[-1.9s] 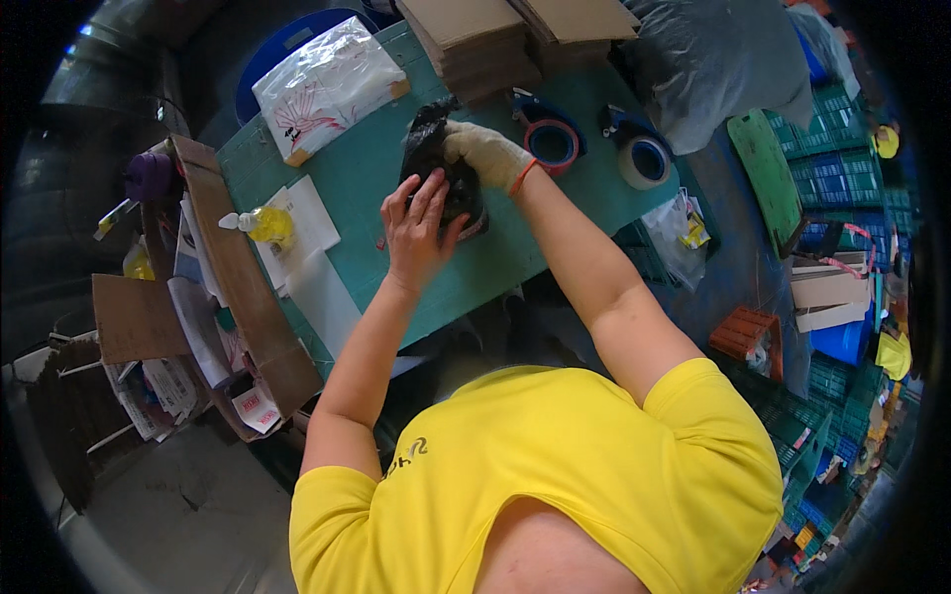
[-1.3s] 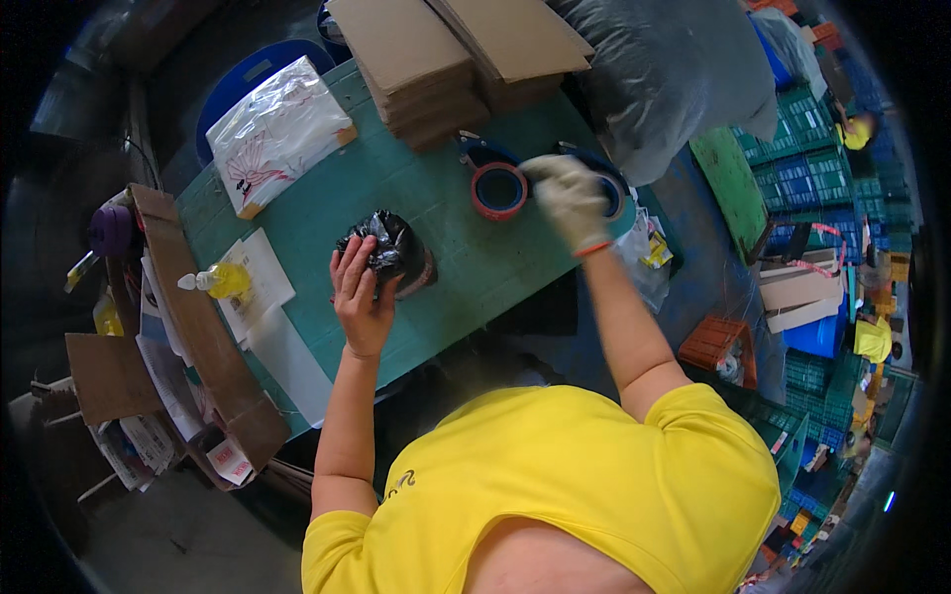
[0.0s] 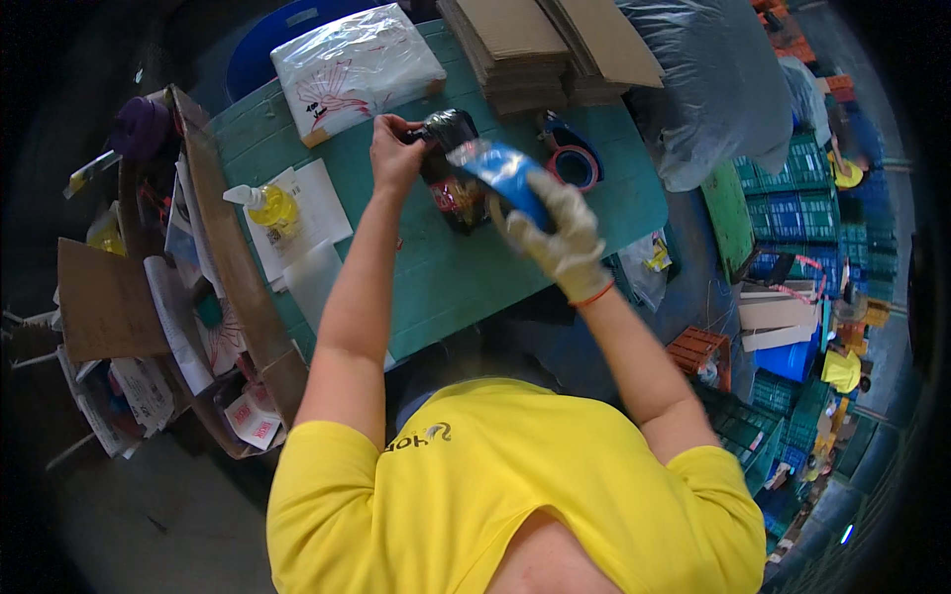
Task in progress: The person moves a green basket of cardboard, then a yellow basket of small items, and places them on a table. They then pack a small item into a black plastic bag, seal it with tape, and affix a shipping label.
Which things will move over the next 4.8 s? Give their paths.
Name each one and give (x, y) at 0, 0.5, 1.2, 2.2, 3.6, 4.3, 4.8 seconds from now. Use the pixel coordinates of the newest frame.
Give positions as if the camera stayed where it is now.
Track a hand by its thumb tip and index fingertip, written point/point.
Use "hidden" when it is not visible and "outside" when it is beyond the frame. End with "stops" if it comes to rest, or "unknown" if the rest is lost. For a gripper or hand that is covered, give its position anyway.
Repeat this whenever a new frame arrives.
black plastic-wrapped parcel with red tape: (453, 171) (444, 172) (481, 252) (468, 211) (429, 200) (476, 208) (484, 197)
blue tape dispenser with clear tape: (502, 178) (519, 253) (430, 175) (443, 150) (641, 202) (641, 188) (641, 188)
long strip of label backing paper: (315, 285) (315, 285) (315, 285) (315, 285) (315, 285) (315, 285) (339, 307)
left hand: (420, 132)/(397, 117) (443, 130)/(410, 118) (504, 287)/(506, 273) (441, 213)/(434, 213) (382, 147)/(372, 147) (424, 211)/(402, 213) (304, 276)/(270, 271)
right hand: (511, 220)/(531, 177) (521, 290)/(533, 251) (373, 139)/(400, 112) (448, 145)/(452, 96) (678, 196)/(666, 181) (504, 167)/(492, 169) (280, 211)/(279, 164)

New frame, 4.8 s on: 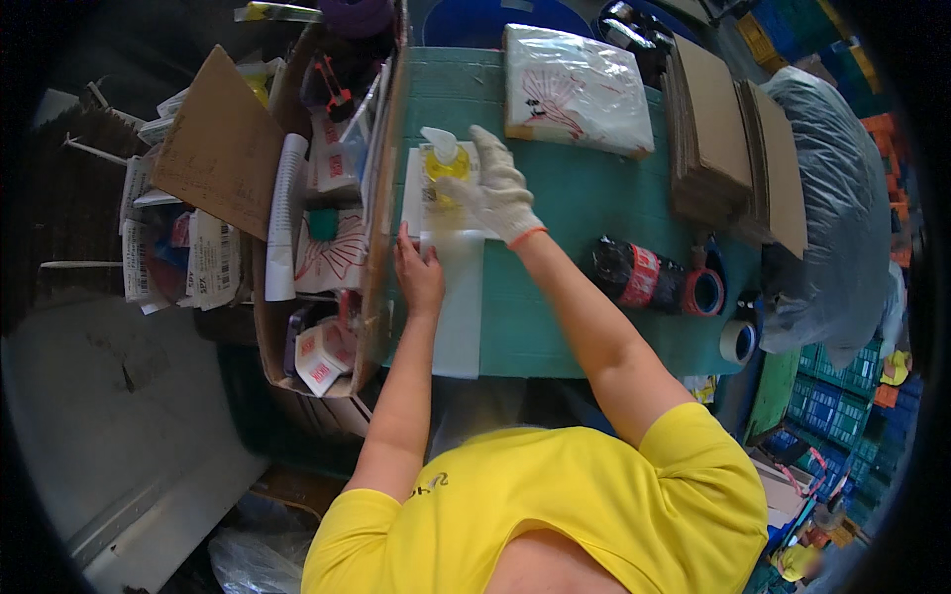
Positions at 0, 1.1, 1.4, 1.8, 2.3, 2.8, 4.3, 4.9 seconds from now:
black plastic-wrapped parcel with red tape: (639, 276) (639, 276) (639, 276) (639, 276) (639, 276) (639, 276) (626, 289) (794, 119)
long strip of label backing paper: (458, 297) (462, 312) (459, 313) (453, 310) (436, 303) stops
white shipping label: hidden (465, 351) (458, 345) (452, 328) (507, 382) (564, 436) (611, 286) (792, 115)
left hand: (431, 247)/(400, 222) (442, 311)/(449, 309) (433, 282)/(442, 285) (424, 266)/(425, 273) (413, 262)/(408, 268) (561, 423)/(566, 397) (593, 273)/(583, 252) (582, 224)/(567, 195)
right hand: (454, 176)/(476, 133) (475, 206)/(485, 178) (458, 318)/(453, 303) (479, 404)/(478, 397) (465, 389)/(463, 382) (583, 416)/(590, 396) (618, 297)/(667, 286) (790, 142)/(789, 125)

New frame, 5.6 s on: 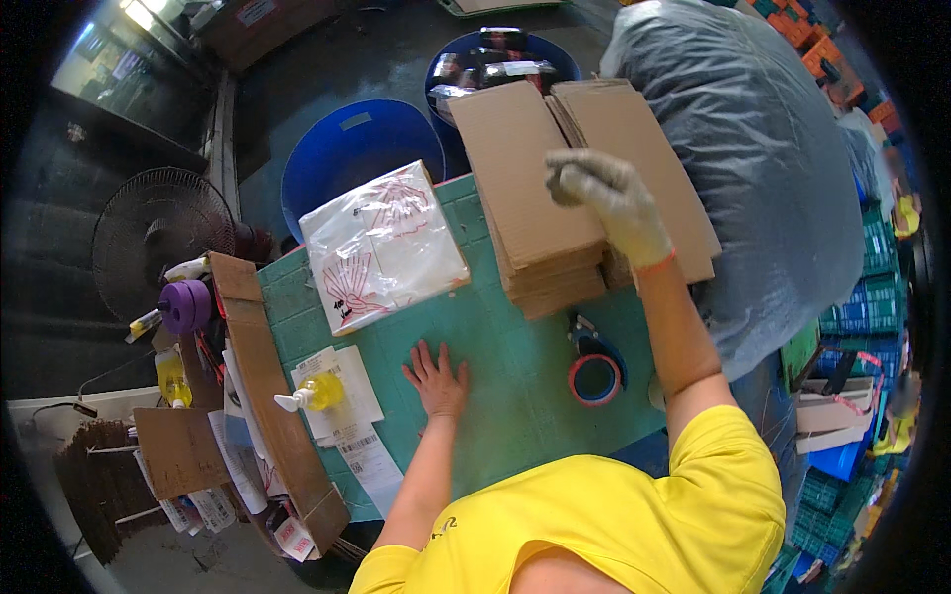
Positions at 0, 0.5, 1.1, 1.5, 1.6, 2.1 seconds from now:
black bubble wrap sheet: (587, 424) (587, 424) (587, 424) (585, 410) (579, 415) (554, 368)
left hand: (462, 365)/(440, 346) (438, 349)/(422, 334) (514, 479)/(509, 472) (509, 459)/(504, 450) (516, 454)/(511, 441) (525, 380)/(523, 365)
right hand: (568, 176)/(552, 163) (549, 501)/(549, 486) (578, 476)/(596, 464) (571, 433)/(584, 420) (567, 436)/(573, 425) (606, 480)/(603, 469)

